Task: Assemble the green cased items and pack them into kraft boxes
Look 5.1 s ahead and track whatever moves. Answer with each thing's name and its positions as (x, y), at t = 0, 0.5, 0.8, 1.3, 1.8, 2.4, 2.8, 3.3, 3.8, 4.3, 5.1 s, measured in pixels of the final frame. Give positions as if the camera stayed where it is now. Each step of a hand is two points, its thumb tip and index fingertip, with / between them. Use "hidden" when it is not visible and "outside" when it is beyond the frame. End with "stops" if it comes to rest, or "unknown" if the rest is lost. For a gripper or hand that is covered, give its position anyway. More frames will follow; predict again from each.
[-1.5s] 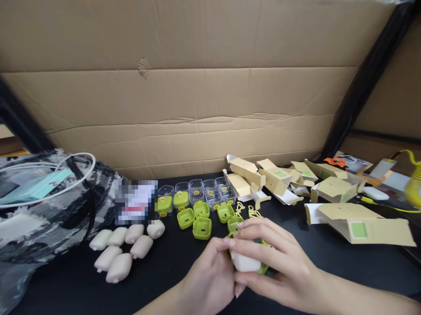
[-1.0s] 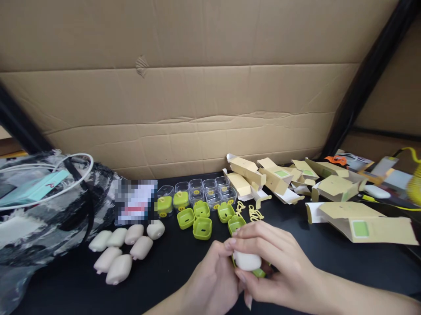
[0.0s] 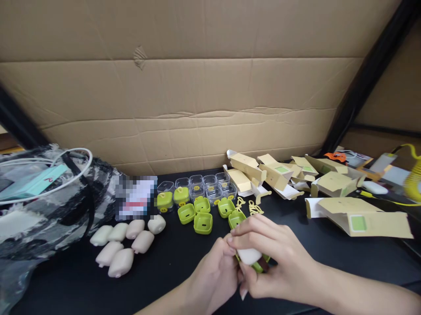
green plastic cap: (242, 260) (229, 231) (233, 238) (234, 237) (246, 223) (193, 186) (194, 189) stops
pale pink pod: (249, 255) (234, 244) (238, 254) (239, 250) (233, 224) hidden hidden hidden hidden hidden hidden
green plastic cap: (203, 223) (203, 223) (203, 223) (203, 223) (203, 223) (203, 223) (203, 223) (203, 223) (207, 225) (210, 228) (217, 221)
left hand: (241, 245)/(249, 247) (250, 250)/(241, 236) (257, 267)/(244, 252) (257, 261)/(247, 248) (228, 237)/(239, 227) (255, 269)/(246, 251) (259, 277)/(248, 254) (258, 276)/(249, 256) (219, 232)/(220, 231) (211, 235)/(214, 241) (229, 227)/(227, 202)
right hand: (245, 259)/(230, 248) (253, 254)/(245, 239) (257, 261)/(253, 257) (258, 257)/(253, 254) (239, 237)/(233, 206) (195, 194)/(187, 181) (195, 198)/(188, 183) (191, 195)/(194, 190) (246, 202)/(244, 204) (249, 204)/(248, 205) (250, 196)/(248, 200)

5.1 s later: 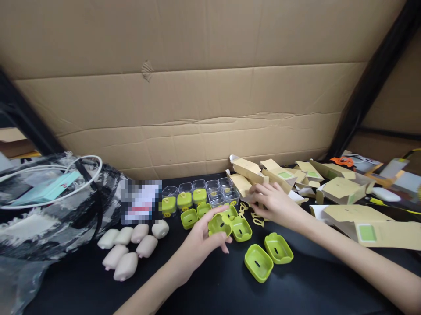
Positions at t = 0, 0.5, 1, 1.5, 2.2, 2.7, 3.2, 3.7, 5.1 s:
green plastic cap: (219, 227) (234, 231) (234, 229) (234, 231) (235, 229) (233, 229) (235, 232) (240, 235) (235, 233)
yellow pull loop: (253, 203) (234, 234) hidden hidden hidden hidden hidden hidden (233, 234)
left hand: (231, 233)/(229, 208) (232, 229)/(233, 208) (235, 226)/(244, 220) (235, 226)/(243, 217) (233, 227)/(241, 215) (233, 226)/(240, 214) (237, 229)/(244, 216) (242, 238)/(249, 225) (237, 238)/(236, 222)
right hand: (252, 202)/(251, 206) (250, 247)/(236, 243) (245, 246)/(233, 236) (244, 244)/(234, 234) (245, 245)/(236, 233) (248, 243)/(239, 235) (244, 236)/(239, 233) (248, 238)/(248, 249) (246, 245)/(237, 216)

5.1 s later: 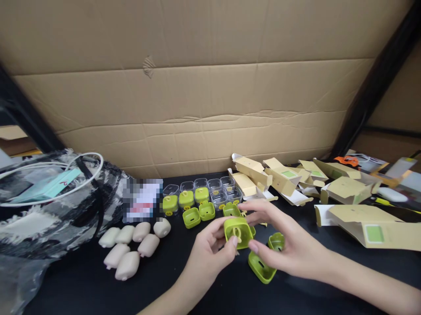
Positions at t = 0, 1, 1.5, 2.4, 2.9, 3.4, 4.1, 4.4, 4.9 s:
green plastic cap: (238, 233) (242, 238) (236, 236) (237, 260) (246, 237) (242, 242) (248, 254) (243, 247) (240, 242)
whitish pod: (162, 228) (162, 228) (162, 228) (162, 228) (162, 228) (162, 228) (162, 228) (160, 225) (250, 226)
yellow pull loop: (237, 234) (241, 239) (236, 234) (235, 261) (244, 234) (246, 241) (249, 251) (243, 246) (239, 241)
left hand: (241, 238)/(240, 222) (244, 246)/(248, 225) (242, 239)/(243, 223) (229, 246)/(235, 243) (236, 225)/(241, 233) (237, 233)/(251, 230) (235, 247)/(248, 247) (232, 241)/(248, 246) (231, 228)/(250, 239)
right hand: (251, 246)/(241, 215) (248, 241)/(239, 228) (253, 247)/(238, 215) (250, 249)/(247, 256) (255, 228)/(252, 230) (252, 227)/(248, 230) (170, 236)/(161, 227) (157, 235)/(157, 224) (251, 243)/(241, 214)

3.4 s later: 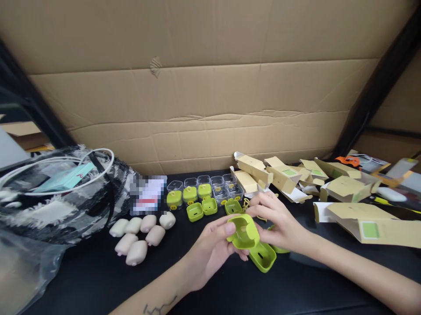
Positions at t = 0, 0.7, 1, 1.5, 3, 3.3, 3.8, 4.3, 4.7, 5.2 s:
green plastic cap: (243, 232) (247, 247) (242, 240) (241, 233) (251, 255) (249, 253) (246, 237) (224, 185) (218, 188) (218, 192)
whitish pod: (167, 220) (167, 220) (166, 216) (251, 217) (255, 251) (251, 249) (244, 240) hidden hidden hidden
yellow pull loop: (245, 232) (247, 244) (242, 239) (239, 232) hidden hidden hidden (233, 180) (218, 183) (218, 189)
left hand: (238, 223)/(252, 221) (236, 236)/(248, 237) (234, 232)/(248, 237) (233, 220)/(250, 231) (249, 239)/(251, 243) (244, 238)/(248, 244) (247, 234)/(252, 235) (244, 238)/(248, 229) (253, 248)/(254, 245) (254, 248)/(254, 247)
right hand: (252, 219)/(248, 222) (175, 226)/(167, 218) (163, 226)/(163, 215) (251, 233)/(242, 207) (248, 258)/(241, 249) (247, 257)/(236, 243) (251, 268)/(239, 216) (233, 195)/(220, 175) (227, 195)/(210, 185) (221, 201)/(214, 190)

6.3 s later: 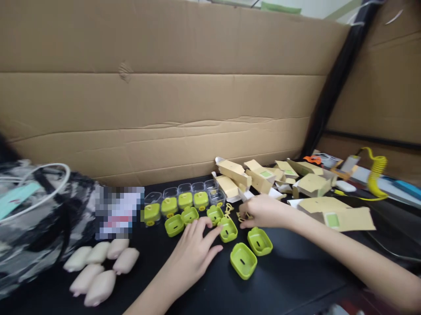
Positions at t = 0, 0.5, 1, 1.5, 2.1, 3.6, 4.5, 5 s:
green plastic cap: (228, 230) (212, 220) (224, 233) (228, 231) (230, 234) (228, 232) (232, 242) (222, 249)
yellow pull loop: (241, 217) (242, 208) (233, 219) (234, 227) (233, 230) (229, 225) hidden hidden
left hand: (220, 245)/(226, 230) (217, 232)/(211, 230) (228, 242)/(222, 211) (229, 237)/(227, 220) (230, 238)/(235, 224) (225, 236)/(231, 217) (232, 246)/(237, 223) (229, 241)/(231, 238)
right hand: (246, 223)/(248, 222) (244, 208)/(244, 210) (236, 225)/(229, 219) (237, 231)/(232, 231) (240, 233)/(231, 233) (237, 230)/(227, 215) (238, 239)/(236, 232) (209, 215)/(203, 213)

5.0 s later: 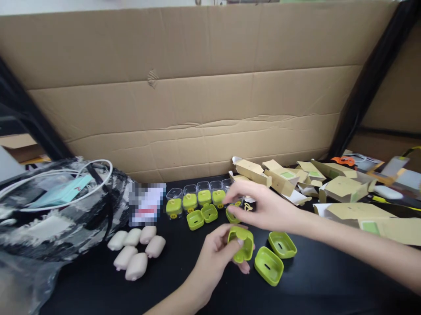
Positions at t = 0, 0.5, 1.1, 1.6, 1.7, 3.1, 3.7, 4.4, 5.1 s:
green plastic cap: (241, 244) (240, 246) (237, 233) (236, 246) (238, 249) (244, 251) (234, 185) (234, 194) (232, 195)
pale pink pod: (155, 247) (150, 249) (225, 224) (242, 240) (242, 243) (245, 248) hidden hidden hidden
yellow pull loop: hidden hidden hidden hidden hidden hidden (237, 180) (235, 189) (232, 191)
left hand: (248, 237)/(249, 235) (242, 240)/(249, 239) (233, 228)/(235, 231) (233, 237)/(243, 236) (235, 240)/(242, 239) (239, 239)/(243, 236) (230, 228)/(239, 228) (239, 240)/(244, 235) (243, 246)/(246, 245)
right hand: (229, 210)/(223, 208) (157, 249)/(145, 251) (229, 243)/(223, 216) (245, 252)/(231, 233) (245, 259)/(232, 236) (246, 272)/(230, 235) (237, 195)/(228, 179) (235, 204)/(227, 188) (234, 201)/(228, 190)

